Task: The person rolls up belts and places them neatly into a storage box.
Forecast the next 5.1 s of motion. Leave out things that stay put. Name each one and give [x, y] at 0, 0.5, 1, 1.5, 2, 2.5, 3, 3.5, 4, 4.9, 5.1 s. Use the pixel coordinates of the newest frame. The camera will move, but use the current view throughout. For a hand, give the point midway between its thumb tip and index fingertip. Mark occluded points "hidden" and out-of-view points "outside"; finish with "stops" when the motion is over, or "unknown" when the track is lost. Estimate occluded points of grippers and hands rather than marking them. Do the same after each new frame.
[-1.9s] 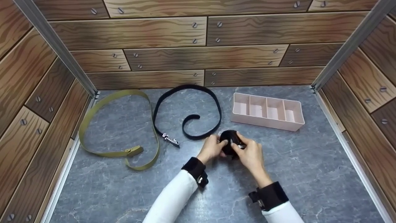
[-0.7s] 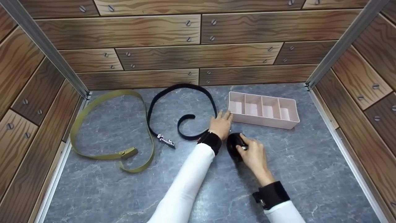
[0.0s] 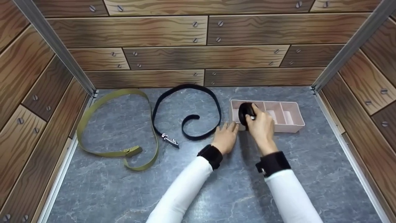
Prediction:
black leather belt with dark buckle: [246, 114] [239, 108] [238, 106] [237, 110] [236, 110] [235, 112] [238, 113] stops
left hand: [240, 133] [239, 135] [239, 135] [238, 136] [236, 139] [215, 139] [203, 143] [202, 141] [201, 143] [205, 148] [210, 155]
right hand: [254, 113] [246, 108] [244, 106] [241, 112] [241, 112] [240, 113] [223, 127] [212, 143] [225, 153] [220, 165] [221, 166]

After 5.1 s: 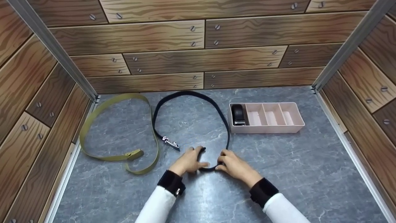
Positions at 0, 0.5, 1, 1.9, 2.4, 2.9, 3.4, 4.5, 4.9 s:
left hand: [211, 157] [212, 168] [214, 171] [212, 163] [204, 160] [206, 162] [208, 161] [205, 161] [204, 160]
right hand: [222, 168] [221, 168] [221, 168] [213, 167] stops

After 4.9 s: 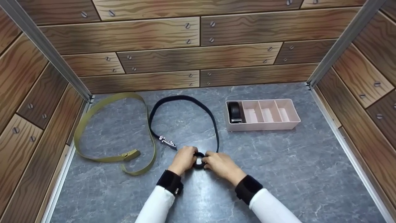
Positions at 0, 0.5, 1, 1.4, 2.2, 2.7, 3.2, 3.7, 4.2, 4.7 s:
black belt with silver buckle: [194, 100] [195, 102] [196, 104] [197, 105] [198, 108] [200, 109] [201, 110] [203, 113] [206, 116] [207, 119]

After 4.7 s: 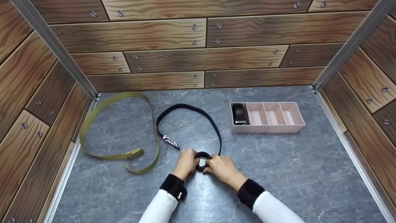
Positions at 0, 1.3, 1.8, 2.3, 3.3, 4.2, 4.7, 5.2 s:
black belt with silver buckle: [211, 120] [213, 125] [216, 129] [219, 134] [221, 138] [221, 142] [220, 145] [207, 154]

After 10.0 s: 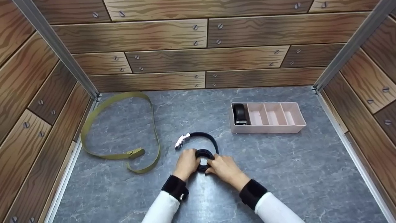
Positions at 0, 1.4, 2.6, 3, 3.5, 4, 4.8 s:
right hand: [214, 170] [212, 169] [212, 168] [215, 155] [215, 154] [217, 159] [218, 159]

